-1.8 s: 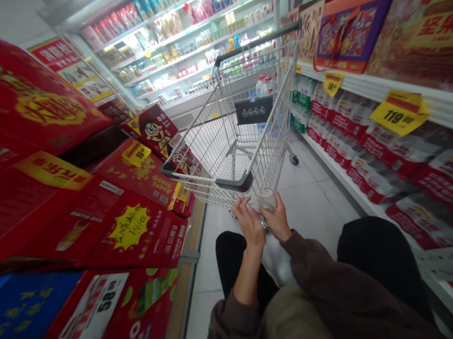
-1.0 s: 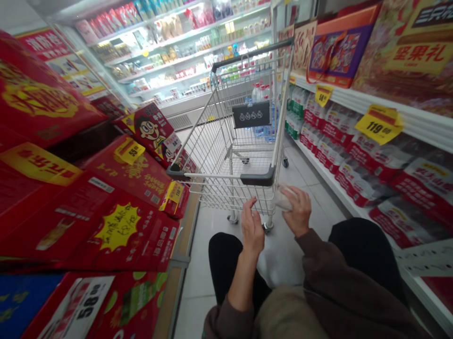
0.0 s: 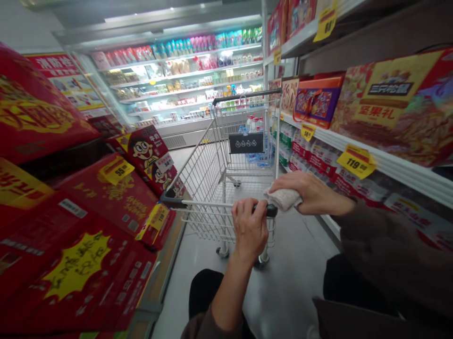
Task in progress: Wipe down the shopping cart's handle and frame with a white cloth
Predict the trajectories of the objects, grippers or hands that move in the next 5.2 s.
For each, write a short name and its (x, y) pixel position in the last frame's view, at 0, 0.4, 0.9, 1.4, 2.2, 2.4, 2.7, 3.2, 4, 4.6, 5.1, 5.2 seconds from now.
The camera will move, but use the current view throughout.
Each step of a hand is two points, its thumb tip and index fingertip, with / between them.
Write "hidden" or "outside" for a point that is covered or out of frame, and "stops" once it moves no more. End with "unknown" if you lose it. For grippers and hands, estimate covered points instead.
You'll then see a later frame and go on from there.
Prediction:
metal shopping cart: (232, 171) (231, 170) (235, 170) (238, 172) (241, 173) (243, 172) (245, 173) (242, 173) (245, 177) (240, 181) (228, 184) (229, 182)
white cloth: (284, 199) (293, 184) (277, 208) (281, 210) (293, 209) (292, 210) (268, 213) (259, 215) (256, 216) (240, 220) (203, 218) (201, 211)
left hand: (263, 208)/(267, 205) (248, 205)/(241, 207) (262, 203)/(257, 205) (251, 201)/(246, 203) (252, 205)/(251, 203) (242, 206)/(246, 202) (246, 206)/(249, 201) (240, 207)/(243, 204) (232, 210)/(230, 203) (204, 211)/(207, 197) (167, 208)/(177, 190) (161, 198)/(175, 181)
right hand: (294, 195)/(271, 189) (303, 188)/(279, 178) (296, 206)/(268, 200) (295, 205)/(273, 203) (308, 209)/(283, 203) (303, 208)/(282, 204) (274, 210)/(261, 210) (268, 212)/(254, 211) (265, 217)/(250, 213) (251, 221)/(230, 216) (217, 219)/(198, 211) (211, 213)/(195, 206)

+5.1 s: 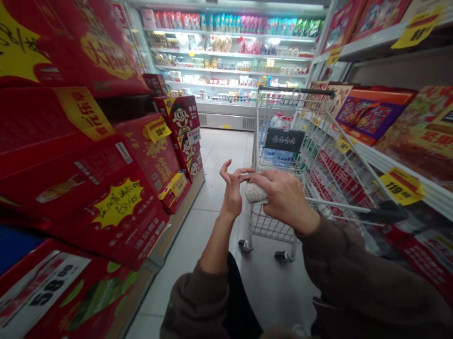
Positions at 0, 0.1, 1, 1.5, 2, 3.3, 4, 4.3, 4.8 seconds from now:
metal shopping cart: (294, 167) (294, 166) (294, 165) (294, 169) (308, 169) (324, 169) (330, 163) (332, 161) (332, 159)
white cloth: (255, 192) (253, 185) (248, 171) (284, 206) (273, 217) (298, 224) (309, 223) (341, 230) (358, 234)
left hand: (230, 172)/(234, 160) (226, 162)/(233, 151) (215, 155)/(233, 147) (251, 169)/(275, 183) (259, 175)/(283, 191) (312, 193)/(306, 199) (333, 198)/(323, 202) (326, 191)/(322, 199) (353, 200)/(345, 201)
right hand: (268, 197)/(252, 185) (263, 191)/(249, 179) (259, 173)/(242, 169) (294, 211)/(277, 202) (270, 220)/(265, 214) (299, 224)/(295, 219) (311, 223)/(305, 218) (334, 228)/(333, 220) (351, 229)/(351, 223)

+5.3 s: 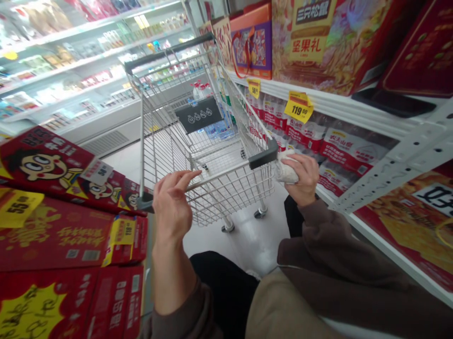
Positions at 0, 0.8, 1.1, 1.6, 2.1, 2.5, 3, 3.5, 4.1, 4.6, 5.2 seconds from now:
metal shopping cart: (202, 136) (200, 136) (202, 136) (198, 140) (198, 141) (206, 139) (208, 137) (209, 134) (213, 138) (210, 143) (209, 145)
white cloth: (285, 168) (284, 167) (283, 167) (256, 182) (257, 176) (237, 186) (240, 185) (248, 182) (215, 226) (206, 224) hidden
left hand: (177, 193)/(205, 174) (253, 169)/(253, 156) (200, 177)/(220, 167) (163, 190)/(196, 184) (141, 204)/(193, 187) (169, 197)/(206, 182) (178, 196)/(209, 182) (237, 178)/(240, 162) (158, 194)/(210, 178) (155, 203)/(207, 181) (158, 214)/(203, 182)
right hand: (286, 169)/(283, 163) (253, 187)/(249, 182) (280, 169)/(279, 162) (247, 181)/(245, 176) (251, 175)/(250, 170) (237, 182)/(233, 179) (238, 181)/(235, 179) (243, 182)/(241, 178) (215, 222)/(209, 224) (204, 220)/(199, 216) (200, 226)/(194, 222)

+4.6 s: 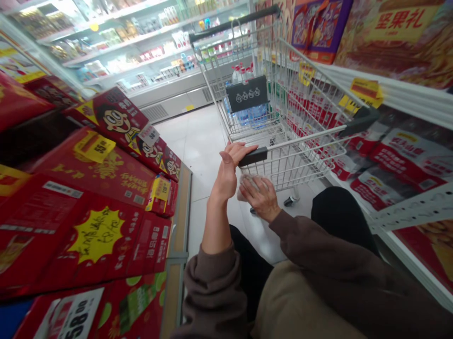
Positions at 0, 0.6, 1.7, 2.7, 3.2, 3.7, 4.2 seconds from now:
metal shopping cart: (273, 113) (271, 114) (276, 114) (276, 112) (274, 113) (269, 114) (262, 113)
white cloth: (243, 192) hidden (272, 188) (274, 184) (272, 183) (263, 183) (265, 183)
left hand: (223, 153)/(261, 149) (227, 162)/(258, 148) (259, 185)/(261, 163) (251, 181)/(256, 163) (246, 181)/(253, 163) (229, 186)/(238, 167) (244, 194)/(242, 170)
right hand: (242, 188)/(238, 184) (237, 193)/(233, 188) (266, 188)/(264, 183) (271, 184)/(269, 180) (271, 179)/(265, 178) (263, 181)/(257, 179) (266, 181)/(260, 181)

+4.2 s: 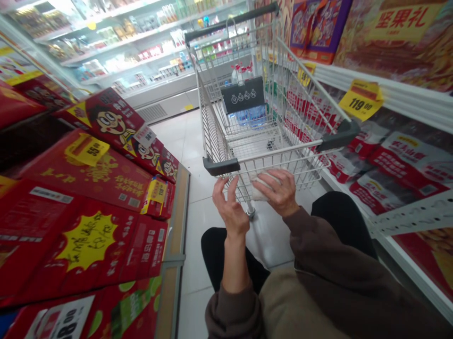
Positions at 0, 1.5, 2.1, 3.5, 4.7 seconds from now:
metal shopping cart: (256, 119) (259, 113) (254, 114) (257, 107) (258, 109)
white cloth: (260, 190) (285, 179) (286, 175) (309, 155) (296, 167)
left hand: (236, 205)/(236, 177) (260, 184)/(256, 165) (262, 171)/(261, 155) (253, 153)/(255, 140) (256, 157)/(252, 146)
right hand: (261, 188)/(255, 188) (283, 182)/(277, 178) (285, 172)/(280, 166) (312, 155)/(304, 148) (299, 167)/(295, 160)

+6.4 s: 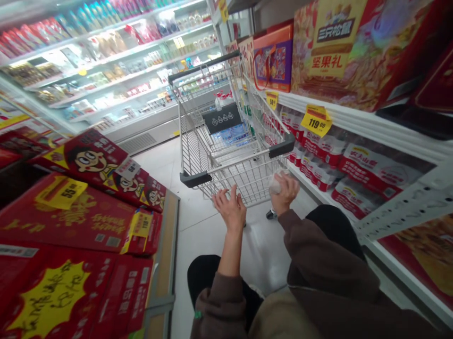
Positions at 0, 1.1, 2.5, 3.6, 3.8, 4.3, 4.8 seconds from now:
metal shopping cart: (229, 138) (231, 141) (225, 145) (217, 150) (215, 149) (219, 148) (227, 145)
white cloth: (276, 185) (250, 198) (221, 209) (221, 213) (208, 217) (225, 215) (210, 223)
left hand: (238, 194)/(235, 185) (218, 203)/(216, 195) (208, 212)/(213, 202) (180, 185)/(188, 177) (195, 183)/(202, 184) (194, 191)/(194, 179) (209, 195)/(214, 197)
right hand: (275, 183)/(272, 177) (252, 193)/(250, 190) (226, 209)/(220, 206) (223, 211)/(215, 210) (211, 213)/(205, 211) (227, 214)/(220, 211) (213, 218)/(211, 216)

